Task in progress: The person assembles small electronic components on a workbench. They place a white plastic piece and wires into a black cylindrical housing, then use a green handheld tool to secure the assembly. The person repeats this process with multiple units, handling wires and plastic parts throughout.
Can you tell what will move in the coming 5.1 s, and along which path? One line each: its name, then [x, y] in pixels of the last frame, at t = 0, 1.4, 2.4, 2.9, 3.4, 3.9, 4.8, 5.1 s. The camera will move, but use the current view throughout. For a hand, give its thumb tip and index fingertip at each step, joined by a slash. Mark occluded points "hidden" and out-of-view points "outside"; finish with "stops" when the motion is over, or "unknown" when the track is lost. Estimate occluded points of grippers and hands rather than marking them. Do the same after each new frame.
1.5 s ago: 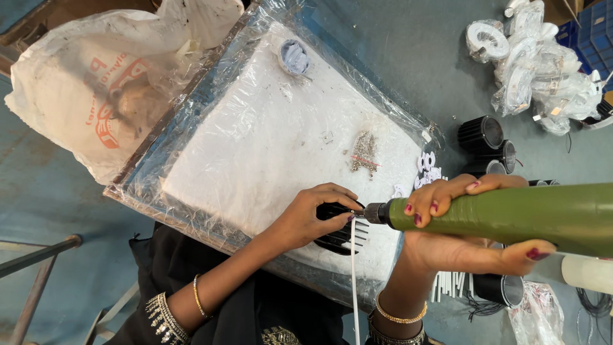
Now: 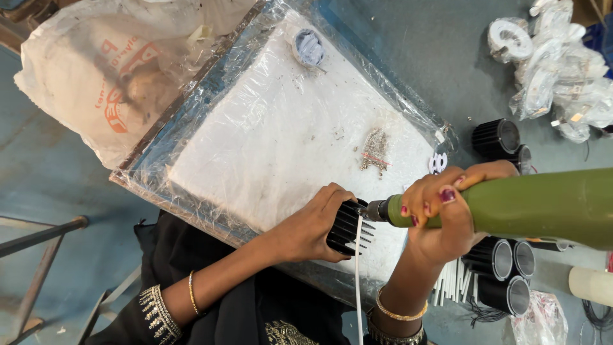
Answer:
green electric screwdriver: [503, 208] [512, 241] [555, 268] [533, 248] [528, 254] [508, 247] [520, 255] [518, 256]
black finned cylindrical housing: [349, 228] [352, 233] [357, 248] [356, 245] [356, 245] [356, 242] [361, 246] [361, 247]
left hand: [346, 258]/[355, 201] [347, 263]/[356, 206] [354, 282]/[363, 224] [353, 276]/[363, 221] [353, 276]/[363, 226] [351, 272]/[361, 216] [357, 276]/[366, 221] [356, 276]/[365, 223]
right hand: [448, 188]/[465, 184] [473, 218]/[488, 213] [612, 321]/[505, 242] [602, 300]/[493, 225] [585, 313]/[490, 230] [562, 306]/[480, 224] [573, 309]/[488, 230] [586, 316]/[492, 230]

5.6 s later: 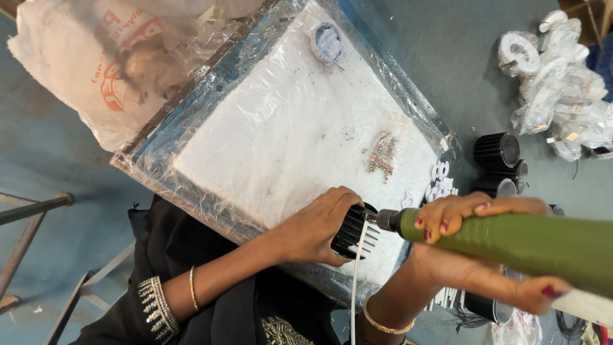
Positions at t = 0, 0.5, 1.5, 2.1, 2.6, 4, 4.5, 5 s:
green electric screwdriver: [506, 241] [486, 232] [526, 266] [499, 246] [536, 258] outside stops
black finned cylindrical housing: [355, 232] [355, 216] [367, 260] [367, 233] [376, 262] [519, 27] [547, 39] [586, 55]
black finned cylindrical housing: [496, 151] [496, 151] [496, 151] [496, 151] [496, 151] [496, 151] [507, 140] [454, 178]
left hand: [344, 260]/[359, 205] [345, 257]/[359, 201] [352, 274]/[367, 220] [351, 265]/[364, 210] [355, 274]/[369, 224] [443, 117]/[435, 109] [426, 105]/[424, 99] [418, 100]/[419, 88]
right hand: [557, 300]/[478, 221] [535, 277]/[471, 219] [584, 327]/[490, 244] [553, 309]/[478, 228] [608, 326]/[507, 241] [509, 3]/[542, 14] [513, 134]/[564, 116] [487, 208]/[521, 171]

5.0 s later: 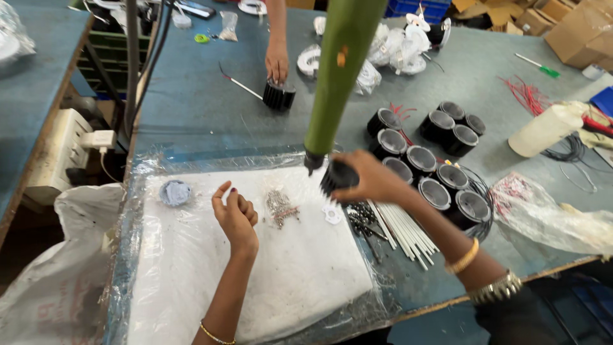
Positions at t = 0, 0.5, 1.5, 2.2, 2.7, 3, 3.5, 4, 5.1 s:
black finned cylindrical housing: [340, 179] [290, 281] [293, 272] stops
bundle of LED chips with red and black wires: [481, 213] [481, 213] [472, 182] [462, 136] [420, 193] [409, 197] [406, 189] [399, 194] [399, 194]
left hand: [235, 192]/[232, 183] [237, 194]/[233, 187] [246, 187]/[244, 177] [243, 194]/[242, 184] [245, 194]/[247, 188] [247, 196]/[252, 191] [249, 195]/[253, 188] [249, 194]/[255, 190] [252, 198]/[258, 193]
right hand: [336, 201]/[335, 159] [285, 318]/[273, 262] [461, 175]/[467, 173] [481, 115]/[482, 124] [414, 204]/[433, 218] [412, 182]/[416, 178] [416, 171]/[419, 166] [398, 155]/[405, 158] [467, 108]/[469, 98]

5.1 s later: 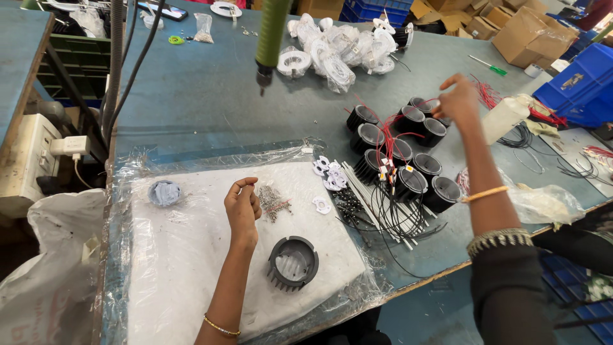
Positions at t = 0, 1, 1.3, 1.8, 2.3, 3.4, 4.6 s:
single LED chip with red and black leads: [436, 110] [276, 337] [249, 291] [244, 294] [245, 298] hidden [233, 294]
small paste applicator stick: hidden hidden hidden [161, 190] [176, 189] [189, 187] [237, 262]
left hand: [251, 186]/[257, 181] [260, 337]/[263, 340] [239, 301]/[248, 303] [234, 303]/[240, 305] [234, 306]/[241, 306] unknown
right hand: [442, 94]/[442, 85] [304, 340]/[282, 337] [200, 218]/[186, 199] [166, 188]/[166, 186] [184, 187]/[180, 189] [198, 178]/[196, 182] [257, 246]/[251, 249]

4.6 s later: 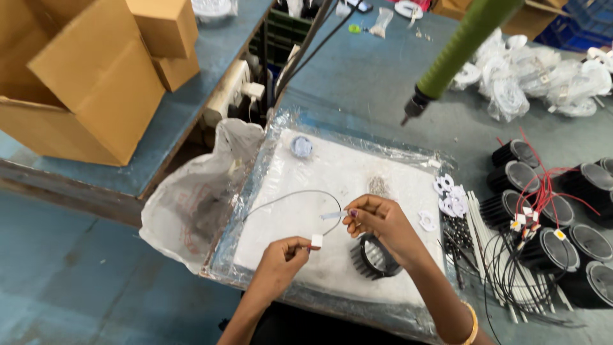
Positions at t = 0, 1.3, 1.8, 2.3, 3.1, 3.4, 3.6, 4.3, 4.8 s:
single LED chip with red and black leads: [317, 241] [322, 236] [323, 243] [305, 240] [318, 300] [395, 314] [426, 328] [410, 267] [403, 251]
small paste applicator stick: [333, 216] [328, 248] [333, 254] [349, 219] [332, 169] hidden hidden hidden hidden
left hand: [307, 252]/[316, 249] [310, 250]/[319, 246] [309, 251]/[320, 254] [294, 250]/[306, 251] [287, 305]/[303, 297] [350, 304]/[361, 295] [373, 306]/[377, 293] [374, 259]/[371, 260] [378, 246]/[358, 247]
right hand: [355, 211]/[348, 212] [338, 272]/[336, 257] [353, 280]/[345, 262] [356, 216]/[352, 212] [329, 173]/[320, 167] [430, 344]/[394, 298] [443, 327]/[430, 313] [440, 288]/[400, 257] [418, 270]/[390, 254]

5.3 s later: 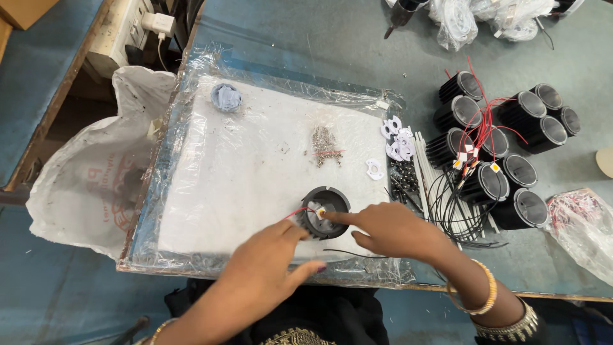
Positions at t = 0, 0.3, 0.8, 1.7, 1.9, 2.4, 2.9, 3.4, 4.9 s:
black finned cylindrical housing: [324, 213] [324, 213] [316, 233] [323, 232] [323, 232] [323, 232] [323, 232] [323, 232] [314, 242]
single LED chip with red and black leads: [321, 213] [313, 227] [313, 227] [313, 227] [313, 227] [313, 227] [313, 227] [313, 227] hidden
white plastic LED holder: [374, 169] [374, 169] [377, 170] [314, 231] [317, 237] [317, 237] [319, 238] [318, 237] [313, 246]
left hand: [315, 262]/[298, 233] [327, 251]/[304, 179] [323, 265]/[305, 204] [307, 236]/[312, 215] [311, 236]/[326, 218] [309, 230]/[314, 222] [307, 229]/[314, 222] [308, 234]/[316, 223] [293, 252]/[300, 232]
right hand: [361, 233]/[323, 208] [421, 237]/[397, 209] [373, 187]/[367, 158] [364, 196]/[359, 188] [351, 192]/[344, 188] [352, 193]/[345, 189] [352, 194]/[346, 190] [352, 194]/[346, 191] [330, 165]/[327, 158]

